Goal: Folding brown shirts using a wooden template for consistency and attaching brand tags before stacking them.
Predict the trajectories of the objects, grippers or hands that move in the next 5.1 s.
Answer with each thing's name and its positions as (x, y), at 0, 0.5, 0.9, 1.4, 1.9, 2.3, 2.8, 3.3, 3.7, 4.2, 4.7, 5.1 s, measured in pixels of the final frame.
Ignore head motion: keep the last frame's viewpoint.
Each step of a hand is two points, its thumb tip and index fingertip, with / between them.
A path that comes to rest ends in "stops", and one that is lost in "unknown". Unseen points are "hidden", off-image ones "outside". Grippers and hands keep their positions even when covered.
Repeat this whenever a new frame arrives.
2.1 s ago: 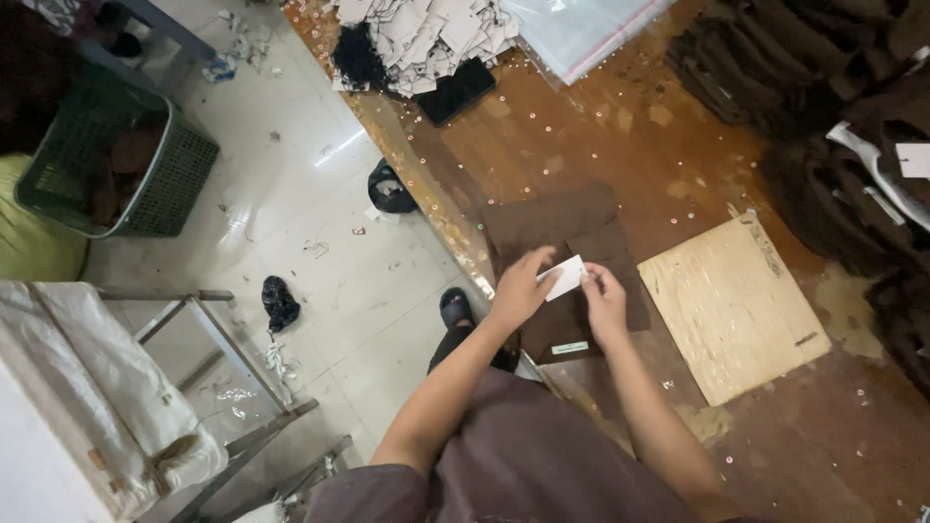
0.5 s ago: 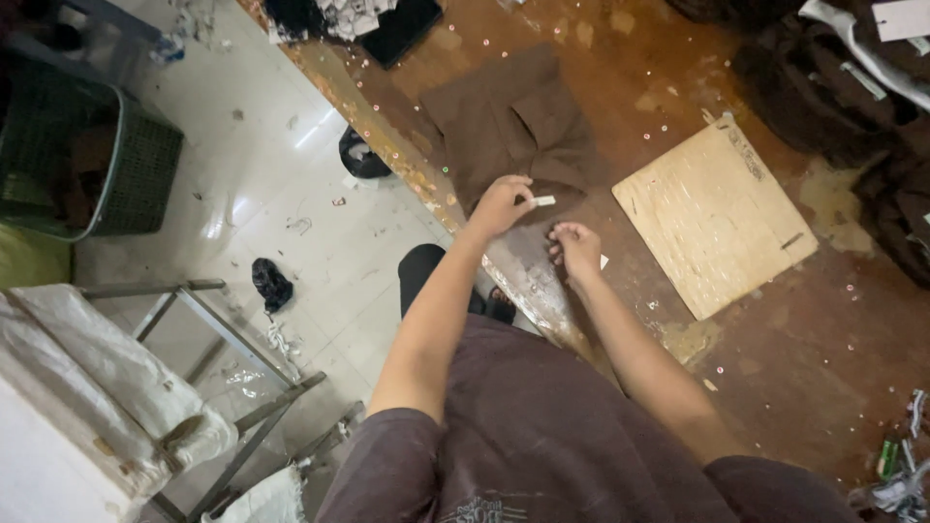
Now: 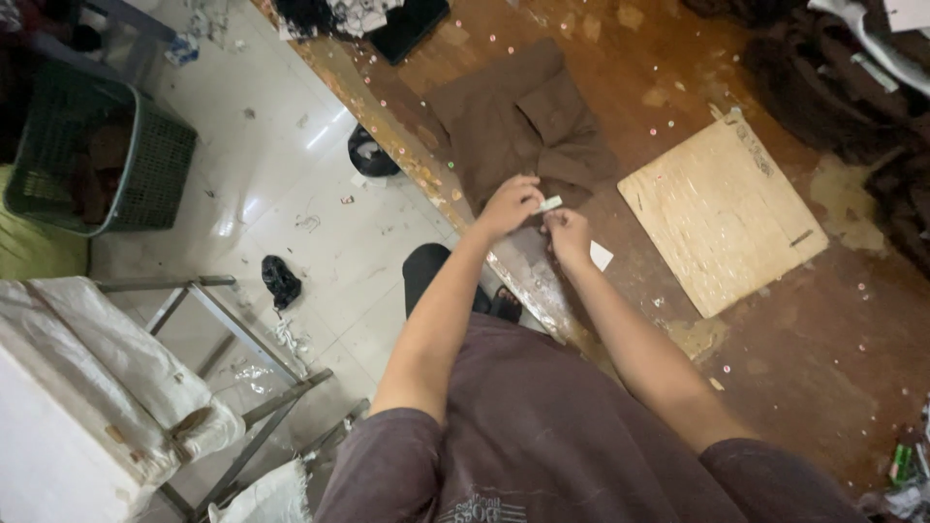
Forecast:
white paper hang tag: (600, 256) (601, 268) (605, 271) (572, 283) (572, 285) (573, 287) (573, 277) (571, 275) (570, 276) (566, 270) (561, 266) (537, 285)
folded brown shirt: (520, 131) (519, 162) (525, 167) stops
left hand: (541, 203)/(545, 201) (551, 236)/(557, 234) (559, 234)/(560, 233) (543, 204)/(543, 212) (529, 192)/(532, 197) (549, 206)/(547, 179) (558, 231)/(566, 195) (558, 228)/(564, 193) (560, 225)/(568, 197) (566, 225)/(569, 215) (544, 238)/(543, 208) (534, 243)/(537, 213)
right hand: (550, 217)/(545, 220) (557, 247)/(553, 242) (555, 250)/(552, 240) (567, 260)/(568, 251) (579, 265)/(578, 265) (565, 265)/(571, 264) (565, 236)/(564, 229) (562, 233)/(562, 229) (563, 231)/(562, 228) (567, 229)/(564, 225) (564, 264)/(580, 260) (554, 268)/(571, 264)

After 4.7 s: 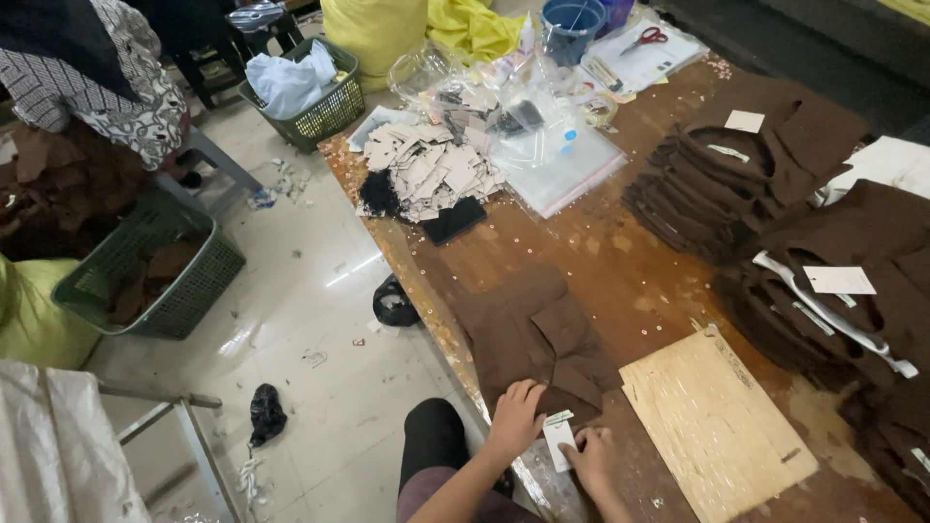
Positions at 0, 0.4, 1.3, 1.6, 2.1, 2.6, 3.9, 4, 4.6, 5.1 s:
white paper hang tag: (559, 445) (536, 461) (526, 470) (520, 420) (506, 313) (506, 313) (506, 313) (506, 313) (506, 313) (520, 321)
folded brown shirt: (532, 344) (532, 344) (532, 344) (532, 344) (533, 310) (531, 305) (531, 305) (531, 305) (540, 351) (538, 331)
left hand: (544, 415)/(545, 386) (534, 417)/(540, 390) (533, 422)/(540, 393) (531, 424)/(539, 395) (493, 367)/(513, 346) (490, 356)/(488, 330) (485, 380)/(490, 345) (484, 390)/(491, 357) (498, 374)/(463, 347) (500, 363)/(485, 327)
right hand: (561, 445)/(576, 444) (551, 447)/(568, 446) (542, 475)/(556, 472) (565, 423)/(555, 411) (566, 411)/(581, 386) (554, 392)/(574, 363) (550, 366)/(562, 352) (550, 379)/(563, 365) (584, 386)/(604, 394) (571, 373)/(572, 386)

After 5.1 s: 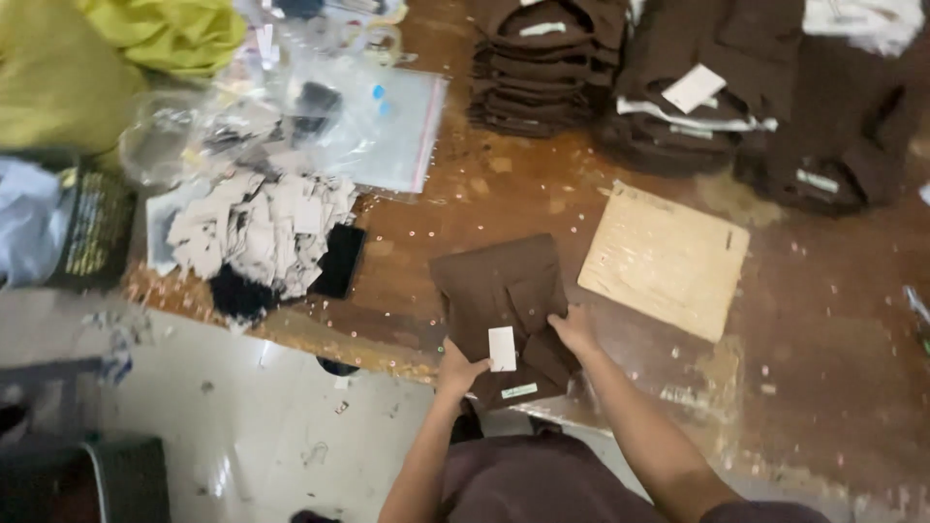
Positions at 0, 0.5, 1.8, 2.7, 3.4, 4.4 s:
white paper hang tag: (501, 349) (503, 331) (521, 337) (741, 22) (714, 44) (714, 44)
folded brown shirt: (506, 317) (517, 315) (535, 325) (741, 21) (727, 35) (727, 35)
wooden folding template: (664, 260) (664, 260) (664, 260) (664, 260) (664, 260) (586, 383)
left hand: (492, 363)/(452, 339) (503, 347)/(473, 304) (519, 346)/(498, 307) (717, 39)/(663, 5) (688, 60)/(666, 37) (527, 379)/(553, 363)
right hand: (550, 315)/(558, 324) (561, 339)/(571, 334) (577, 343)/(584, 328) (824, 12)/(841, 8) (807, 85)/(825, 75) (547, 394)/(583, 394)

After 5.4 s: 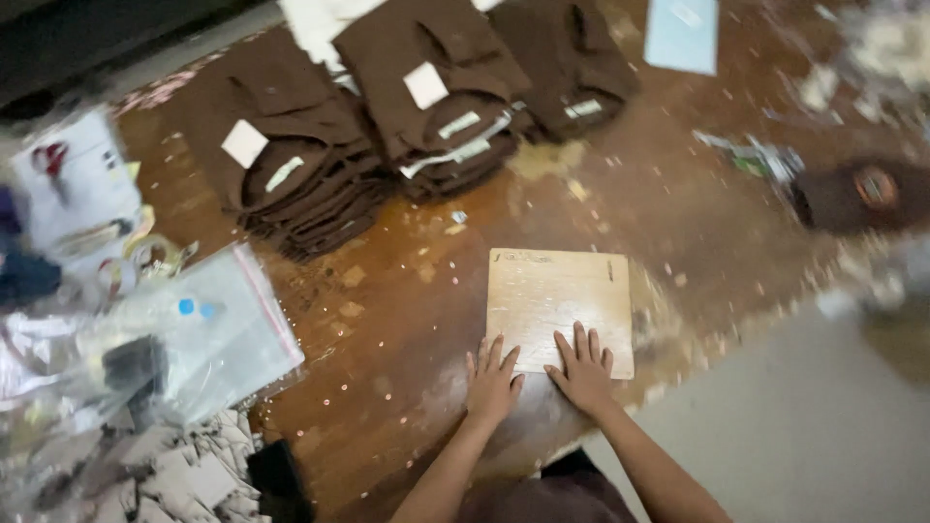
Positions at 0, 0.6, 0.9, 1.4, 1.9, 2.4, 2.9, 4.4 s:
white paper hang tag: (426, 86) (426, 86) (421, 85) (448, 158) (475, 308) (470, 397) outside outside
folded brown shirt: (429, 76) (429, 76) (428, 67) (460, 139) (490, 274) (489, 344) (478, 438) (478, 438)
wooden folding template: (558, 312) (622, 243) stops
stack of folded brown shirts with one white shirt: (446, 119) (446, 119) (442, 105) (471, 173) (497, 293) (494, 361) (484, 439) (484, 439)
left hand: (522, 373)/(518, 346) (468, 224)/(458, 227) (396, 197)/(397, 198) (426, 254)/(411, 241) (425, 372)/(421, 356) (416, 443)/(420, 420) (448, 336)/(413, 307) (482, 422)/(458, 387)
right hand: (544, 363)/(555, 331) (564, 170)/(564, 160) (494, 84)/(489, 94) (508, 175)/(510, 174) (548, 310)/(560, 307) (567, 374)/(577, 364) (479, 326)/(490, 279) (488, 401)/(495, 352)

